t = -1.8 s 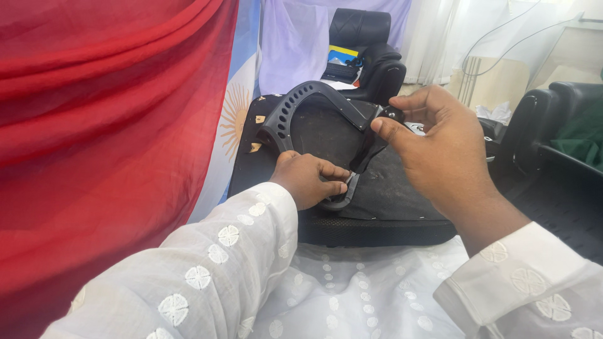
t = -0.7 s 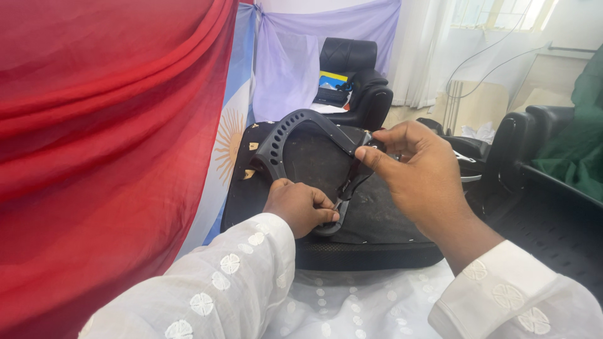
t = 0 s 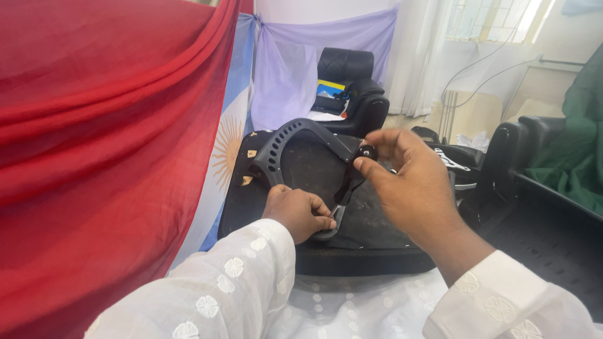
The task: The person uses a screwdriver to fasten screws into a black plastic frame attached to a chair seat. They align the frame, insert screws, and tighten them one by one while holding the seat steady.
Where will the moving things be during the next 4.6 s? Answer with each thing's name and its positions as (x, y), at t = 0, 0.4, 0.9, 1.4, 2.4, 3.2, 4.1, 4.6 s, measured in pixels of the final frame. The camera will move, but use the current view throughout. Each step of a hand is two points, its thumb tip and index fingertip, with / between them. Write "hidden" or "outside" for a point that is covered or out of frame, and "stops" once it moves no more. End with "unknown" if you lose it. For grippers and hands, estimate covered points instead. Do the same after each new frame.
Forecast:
black-handled screwdriver: (353, 177) (354, 181) (353, 180) (352, 179) (354, 175) (351, 183) (398, 174) (408, 178)
left hand: (334, 226)/(327, 222) (336, 225)/(329, 220) (334, 221)/(330, 219) (331, 224)/(326, 217) (317, 211)/(334, 202) (331, 219)/(335, 218) (316, 208)/(316, 212) (314, 211)/(315, 213)
right hand: (359, 161)/(367, 142) (357, 161)/(371, 147) (357, 156)/(370, 142) (357, 158)/(358, 140) (359, 159)/(373, 139) (356, 167)/(365, 140) (405, 153)/(440, 112) (421, 153)/(459, 116)

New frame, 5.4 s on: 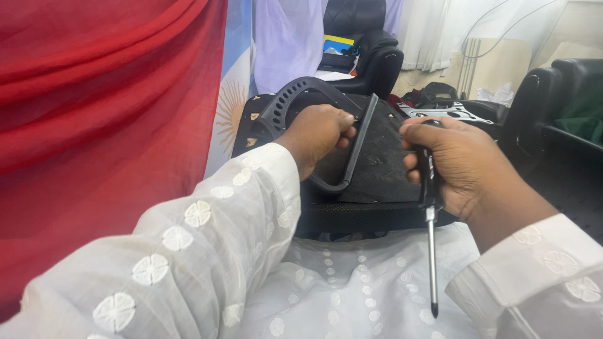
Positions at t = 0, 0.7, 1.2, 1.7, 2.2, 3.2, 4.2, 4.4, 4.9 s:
black-handled screwdriver: (430, 198) (412, 186) (408, 216) (393, 186) (389, 170) (378, 127) (379, 135) (375, 138) (374, 142)
black plastic armrest frame: (329, 93) (329, 93) (327, 92) (300, 115) (308, 110) (318, 112) stops
small metal screw: (356, 118) (361, 120) (343, 193) (352, 160) hidden hidden hidden hidden hidden
left hand: (348, 119)/(352, 129) (351, 124)/(354, 132) (292, 174)/(288, 143) (355, 219)/(327, 174) (326, 192)/(290, 169) (367, 169)/(365, 166) (364, 174)/(363, 173) (362, 175)/(360, 177) (358, 175)/(361, 177)
right hand: (407, 130)/(408, 125) (365, 128)/(366, 130) (346, 196)/(350, 196) (357, 161)/(361, 163) (351, 159)/(360, 161) (379, 99)/(403, 75) (372, 109)/(410, 86) (374, 113)/(403, 88) (373, 114)/(407, 94)

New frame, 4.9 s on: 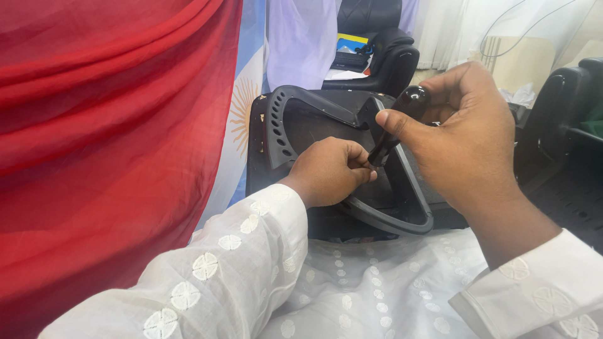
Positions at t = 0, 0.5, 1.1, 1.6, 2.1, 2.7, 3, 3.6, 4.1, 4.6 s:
left hand: (369, 175)/(372, 177) (371, 180)/(365, 181) (369, 181)/(366, 180) (371, 178)/(368, 179) (371, 178)/(365, 179) (366, 175)/(364, 174) (367, 170)/(368, 165) (363, 173)/(362, 171) (357, 180)/(362, 175) (347, 179)/(357, 177)
right hand: (387, 112)/(424, 92) (382, 126)/(419, 98) (382, 129)/(416, 97) (388, 122)/(426, 87) (385, 126)/(415, 92) (379, 133)/(409, 73) (387, 125)/(414, 69) (388, 126)/(398, 75) (384, 127)/(405, 86) (383, 131)/(393, 84)

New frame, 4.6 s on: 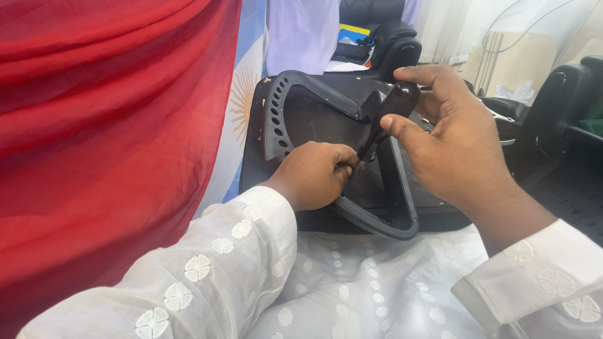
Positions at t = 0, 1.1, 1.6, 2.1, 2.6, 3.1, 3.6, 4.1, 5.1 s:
left hand: (347, 171)/(357, 169) (358, 177)/(355, 173) (358, 181)/(353, 177) (360, 184)/(354, 182) (361, 179)/(357, 178) stops
right hand: (385, 122)/(398, 74) (377, 124)/(405, 81) (395, 124)/(401, 89) (384, 118)/(407, 94) (390, 117)/(410, 92) (393, 116)/(412, 84) (376, 113)/(413, 91) (391, 114)/(398, 88) (393, 103)/(416, 87)

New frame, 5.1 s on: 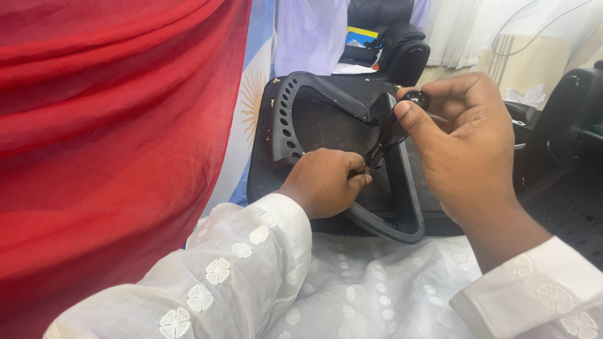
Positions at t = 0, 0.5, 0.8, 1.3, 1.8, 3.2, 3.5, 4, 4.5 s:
right hand: (403, 105)/(427, 89) (405, 116)/(417, 93) (386, 111)/(410, 93) (396, 114)/(408, 94) (404, 121)/(411, 98) (402, 122)/(409, 103) (406, 116)/(412, 95) (403, 117)/(400, 91) (408, 118)/(410, 93)

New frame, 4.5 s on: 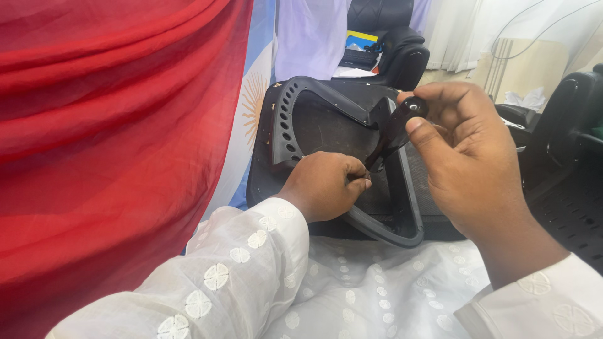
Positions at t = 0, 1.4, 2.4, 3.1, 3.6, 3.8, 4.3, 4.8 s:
left hand: (368, 182)/(367, 180) (372, 182)/(373, 171) (369, 184)/(364, 184) (369, 184)/(364, 183) (370, 185)/(361, 184) (369, 182)/(363, 184) (374, 186)/(356, 186) (367, 182)/(365, 180)
right hand: (410, 122)/(413, 97) (415, 126)/(424, 92) (410, 128)/(419, 90) (402, 126)/(410, 92) (405, 129)/(427, 76) (405, 125)/(414, 87) (394, 128)/(411, 92) (398, 127)/(419, 92)

